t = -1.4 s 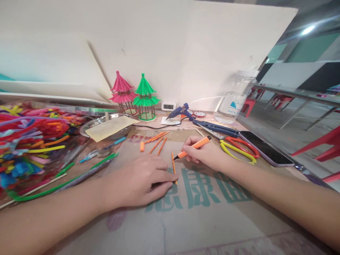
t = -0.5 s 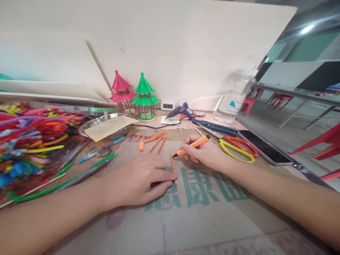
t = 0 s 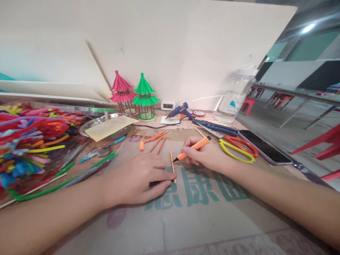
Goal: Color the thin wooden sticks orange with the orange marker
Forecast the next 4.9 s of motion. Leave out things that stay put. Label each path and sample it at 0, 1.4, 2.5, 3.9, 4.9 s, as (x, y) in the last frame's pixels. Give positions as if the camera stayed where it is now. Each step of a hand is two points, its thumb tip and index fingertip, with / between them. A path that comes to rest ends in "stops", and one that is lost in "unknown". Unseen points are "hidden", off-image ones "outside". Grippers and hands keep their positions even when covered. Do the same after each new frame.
right hand: (179, 150)/(185, 154) (179, 144)/(184, 149) (178, 143)/(182, 147) (178, 143)/(182, 148) (177, 147)/(181, 152)

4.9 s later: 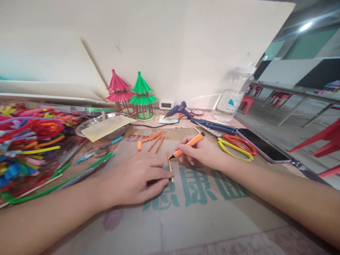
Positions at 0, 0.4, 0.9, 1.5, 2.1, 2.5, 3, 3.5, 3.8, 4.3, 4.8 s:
orange marker: (187, 146) (187, 145) (189, 149) (190, 150) (191, 151) (191, 154) (193, 155) (196, 158) stops
left hand: (166, 180)/(174, 181) (165, 175)/(173, 174) (163, 162)/(173, 157) (164, 162)/(172, 157) (164, 162)/(173, 157) (164, 162)/(173, 157) (165, 164)/(174, 158) stops
right hand: (175, 147)/(179, 152) (176, 147)/(179, 151) (176, 151)/(181, 156) (177, 152)/(182, 157) (178, 155)/(184, 159) (178, 157)/(184, 162) (180, 155)/(177, 166) (181, 169)/(187, 168) (183, 168)/(188, 168) stops

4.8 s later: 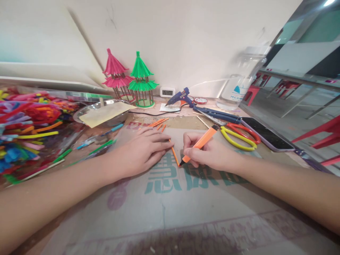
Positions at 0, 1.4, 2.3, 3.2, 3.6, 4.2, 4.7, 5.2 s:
orange marker: (199, 145) (198, 146) (197, 144) (196, 140) (196, 140) (194, 133) stops
left hand: (165, 150)/(175, 147) (164, 151)/(173, 148) (164, 150)/(172, 147) (165, 150)/(173, 147) (165, 150)/(173, 147) (163, 150)/(175, 148) (165, 157)/(175, 155) (166, 161)/(179, 159)
right hand: (186, 156)/(192, 155) (185, 155)/(191, 156) (183, 153)/(189, 154) (179, 146)/(187, 148) (179, 147)/(187, 148) (179, 134)/(181, 138) (183, 130)/(182, 131) (182, 132)/(183, 135)

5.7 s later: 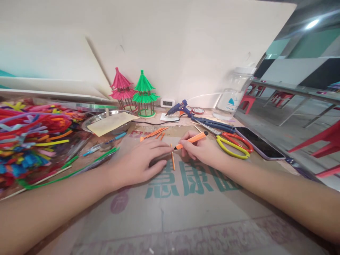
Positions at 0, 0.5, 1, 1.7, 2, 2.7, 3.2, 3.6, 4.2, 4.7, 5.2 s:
orange marker: (191, 140) (190, 144) (190, 142) (188, 144) (192, 144) (191, 144) (191, 145) (191, 144) (191, 150) stops
right hand: (179, 142)/(183, 146) (179, 147)/(182, 149) (180, 143)/(183, 146) (176, 147)/(181, 148) (181, 146)/(179, 150) (178, 148)/(182, 148) (179, 149)/(183, 149) (178, 147)/(182, 149) (178, 156)/(183, 157) stops

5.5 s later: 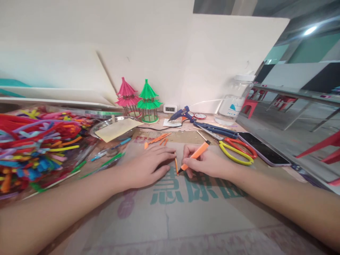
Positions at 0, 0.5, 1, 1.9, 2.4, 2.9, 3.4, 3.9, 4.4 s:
orange marker: (194, 157) (201, 156) (204, 155) (197, 154) (199, 158) (199, 159) (199, 163) stops
thin wooden stick: (176, 164) (177, 171) (178, 171) (178, 165) stops
left hand: (172, 167)/(181, 161) (174, 178)/(180, 165) (175, 177)/(181, 166) (174, 171)/(180, 159) stops
right hand: (184, 165)/(189, 165) (186, 154)/(180, 156) (189, 151)/(183, 156) (183, 155)/(190, 158) (184, 161)/(191, 162) (184, 164)/(191, 164) (183, 169)/(191, 169) (183, 167)/(191, 168) (182, 166)/(190, 167)

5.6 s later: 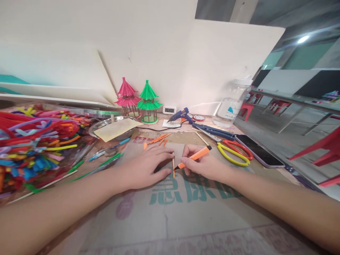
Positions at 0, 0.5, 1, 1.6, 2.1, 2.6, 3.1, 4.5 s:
orange marker: (193, 158) (193, 158) (192, 158) (194, 157) (192, 153) (192, 150) (191, 152) (192, 144)
left hand: (170, 170)/(177, 160) (169, 168)/(175, 160) (172, 184)/(179, 180) (173, 182)/(177, 179) (173, 182)/(177, 179) (174, 182)/(177, 180) (173, 182)/(177, 180) (171, 179)/(180, 175)
right hand: (179, 160)/(186, 163) (179, 160)/(185, 162) (178, 161)/(185, 162) (178, 160)/(185, 162) (179, 155)/(185, 156) (179, 151)/(183, 153) (180, 154)/(184, 156) (182, 145)/(182, 146)

